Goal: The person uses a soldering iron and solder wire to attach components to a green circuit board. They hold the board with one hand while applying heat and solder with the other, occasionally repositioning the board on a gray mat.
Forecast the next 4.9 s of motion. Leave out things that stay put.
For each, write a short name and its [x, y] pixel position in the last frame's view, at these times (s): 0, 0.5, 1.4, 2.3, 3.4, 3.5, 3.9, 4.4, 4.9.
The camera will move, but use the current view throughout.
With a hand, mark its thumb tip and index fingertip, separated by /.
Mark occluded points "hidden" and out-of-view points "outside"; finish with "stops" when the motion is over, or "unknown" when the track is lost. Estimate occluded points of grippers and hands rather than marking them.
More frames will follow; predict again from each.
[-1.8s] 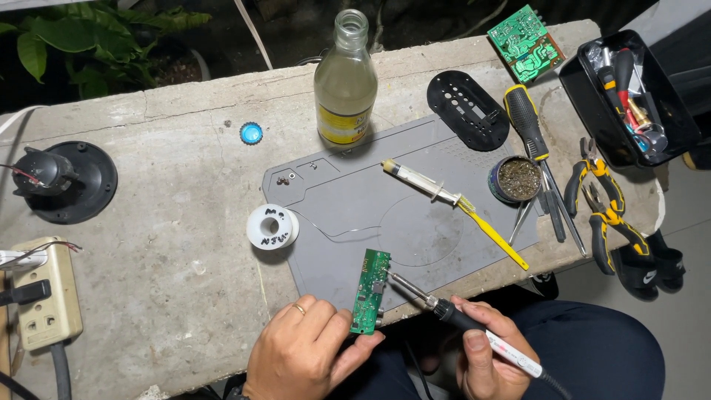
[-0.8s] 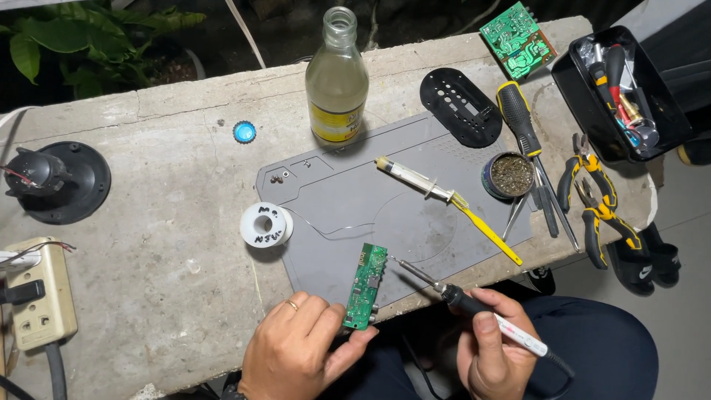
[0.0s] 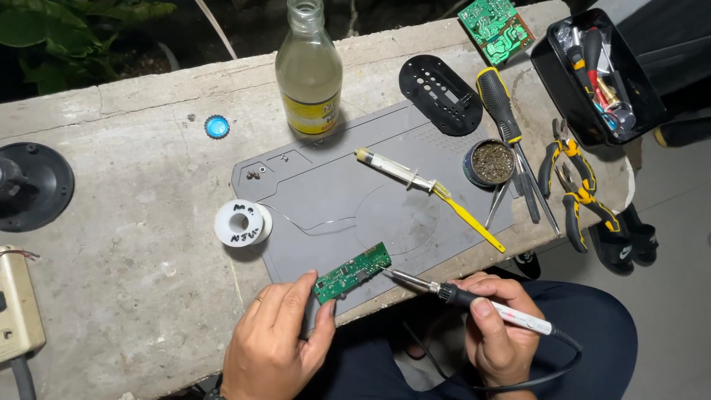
soldering iron: [463, 298] [459, 298] [462, 299] [453, 299] [473, 295] [480, 289] [479, 271] [560, 252] [556, 194]
left hand: [329, 300]/[313, 275] [329, 300]/[314, 274] [331, 301]/[314, 279] [337, 305]/[318, 284] [337, 305]/[318, 285] [337, 305]/[319, 285] [336, 308]/[321, 288] [333, 299]/[315, 275] [324, 294]/[310, 272]
right hand: [479, 304]/[475, 291] [471, 303]/[468, 292] [476, 306]/[474, 293] [462, 309]/[464, 295] [487, 307]/[489, 291] [494, 300]/[496, 283] [478, 278]/[481, 266] [556, 263]/[582, 244] [554, 200]/[570, 180]

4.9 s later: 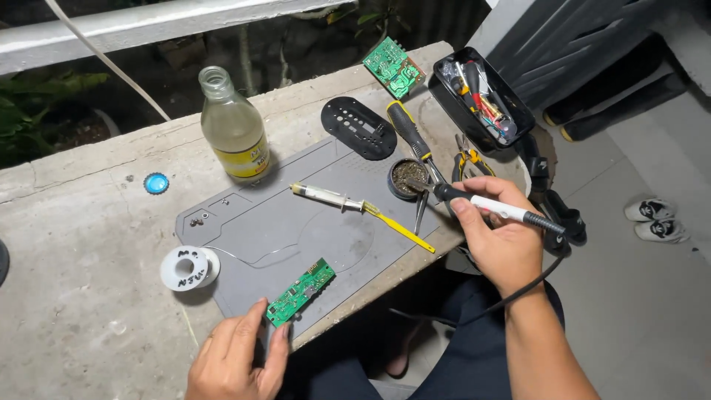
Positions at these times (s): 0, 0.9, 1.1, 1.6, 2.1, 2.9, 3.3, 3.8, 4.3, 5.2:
soldering iron: [458, 197] [414, 275] [401, 295] [399, 290] [400, 290] [398, 288] [398, 288] [394, 297] [413, 290] [456, 200]
left hand: [279, 322]/[263, 303] [285, 326]/[267, 306] [285, 325]/[265, 306] [285, 325]/[267, 305] [290, 328]/[270, 311] [290, 327]/[271, 310] [292, 327]/[271, 310] [298, 331]/[273, 318] [295, 329]/[271, 315] [279, 323]/[264, 305]
right hand: [457, 202]/[466, 184] [425, 283]/[423, 269] [410, 301]/[411, 288] [408, 291]/[409, 282] [410, 292]/[410, 281] [408, 291]/[408, 280] [409, 291]/[408, 280] [403, 305]/[404, 292] [424, 297]/[425, 285] [457, 205]/[459, 192]

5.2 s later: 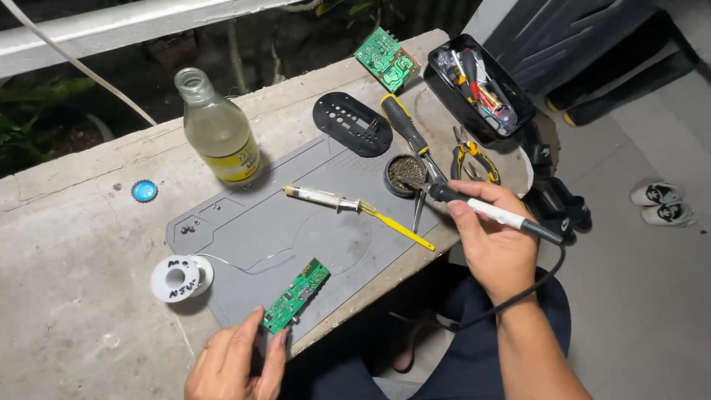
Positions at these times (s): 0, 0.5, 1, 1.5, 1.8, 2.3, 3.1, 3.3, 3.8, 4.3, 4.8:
narrow green circuit board: [297, 297] [294, 297] [285, 299] [283, 299] [285, 299] [290, 299] [314, 312] stops
soldering iron: [453, 197] [467, 209] [403, 284] [399, 283] [397, 284] [396, 281] [437, 266] [442, 267] [428, 277] [406, 293] [400, 295]
flux syringe: [322, 198] [322, 198] [322, 198] [322, 198] [322, 198] [322, 198] [322, 198] [350, 201] [280, 208] [282, 261] [290, 261]
left hand: [276, 328]/[260, 311] [279, 328]/[261, 312] [282, 332]/[260, 311] [282, 331]/[260, 311] [285, 332]/[262, 314] [285, 332]/[263, 315] [289, 253]/[308, 237] [319, 202]/[335, 201] [284, 210]/[291, 186] [263, 235]/[300, 245] [277, 235]/[307, 244]
right hand: [454, 201]/[456, 187] [476, 211]/[477, 202] [416, 281]/[413, 275] [409, 282]/[408, 275] [407, 283]/[406, 276] [408, 281]/[406, 272] [454, 268]/[447, 259] [459, 269]/[451, 259] [443, 277]/[436, 268] [418, 293]/[416, 283] [412, 294]/[412, 284]

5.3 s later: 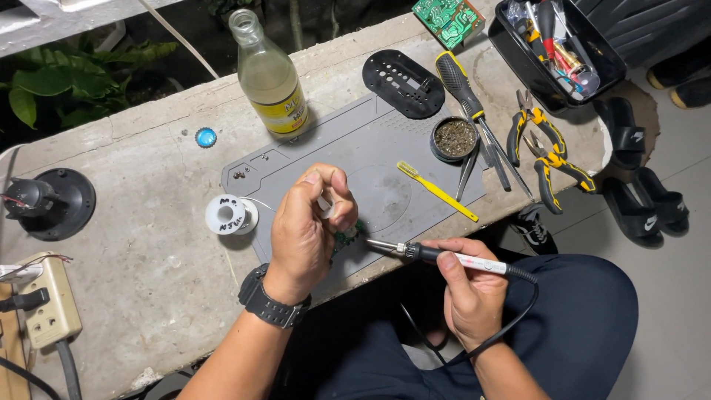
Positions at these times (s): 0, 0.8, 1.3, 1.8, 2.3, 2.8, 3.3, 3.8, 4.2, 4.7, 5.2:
narrow green circuit board: [342, 239] [342, 239] [342, 239] [342, 239] [342, 239] [318, 239] [315, 235] [318, 231] stops
flux syringe: [324, 206] [325, 205] [310, 194] [288, 193] [295, 205] [286, 200] stops
left hand: [316, 177]/[342, 191] [316, 179]/[344, 192] [270, 162]/[317, 168] [305, 190]/[303, 177] [292, 222]/[283, 228] [322, 275]/[304, 252] stops
right hand: [444, 255]/[444, 247] [441, 254]/[441, 246] [442, 253]/[442, 244] [441, 253]/[441, 244] [444, 252]/[443, 244] [443, 257]/[445, 248] [455, 252]/[453, 244] stops

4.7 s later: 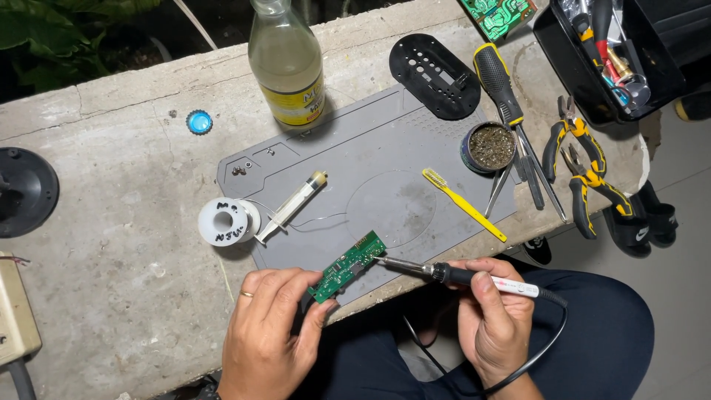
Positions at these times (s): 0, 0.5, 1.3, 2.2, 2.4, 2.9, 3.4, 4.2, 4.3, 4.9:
narrow green circuit board: [347, 267] [348, 268] [349, 267] [338, 285] stops
soldering iron: [459, 276] [458, 276] [459, 275] [475, 275] [465, 288] [456, 301] [453, 300] [453, 298] stops
left hand: [330, 298]/[318, 276] [330, 298]/[318, 276] [330, 297]/[318, 277] [303, 289]/[312, 262] [295, 281]/[303, 253] stops
right hand: [479, 276]/[472, 267] [478, 277]/[471, 267] [478, 275]/[472, 265] [498, 280]/[491, 266] [486, 290]/[484, 277] [477, 302]/[473, 291] [472, 299]/[471, 291] [472, 298]/[472, 290] [472, 300]/[472, 290] [470, 289]/[467, 282]

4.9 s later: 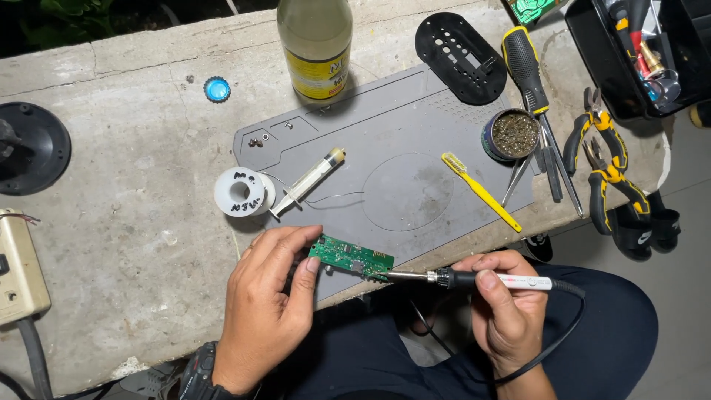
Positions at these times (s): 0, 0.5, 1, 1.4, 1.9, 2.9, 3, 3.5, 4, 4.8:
narrow green circuit board: [351, 258] [351, 259] [349, 253] [348, 243] [342, 238] [359, 251] stops
soldering iron: [463, 279] [478, 272] [601, 263] [547, 231] [573, 181] [477, 270] [471, 269] [483, 267] [479, 267] [477, 268]
left hand: [313, 257]/[318, 231] [310, 259]/[318, 232] [311, 260]/[313, 233] [311, 259]/[311, 232] [311, 265]/[305, 238] [344, 287]/[331, 271] [346, 286]/[332, 270] [340, 303]/[312, 256] [365, 331]/[336, 331] [369, 326]/[341, 320]
right hand: [482, 275]/[479, 268] [500, 267]/[494, 261] [628, 291]/[652, 271] [553, 238]/[575, 228] [572, 190]/[586, 180] [482, 276]/[492, 264] [477, 277]/[484, 265] [494, 275]/[498, 259] [492, 272]/[496, 259] [486, 274]/[491, 260]

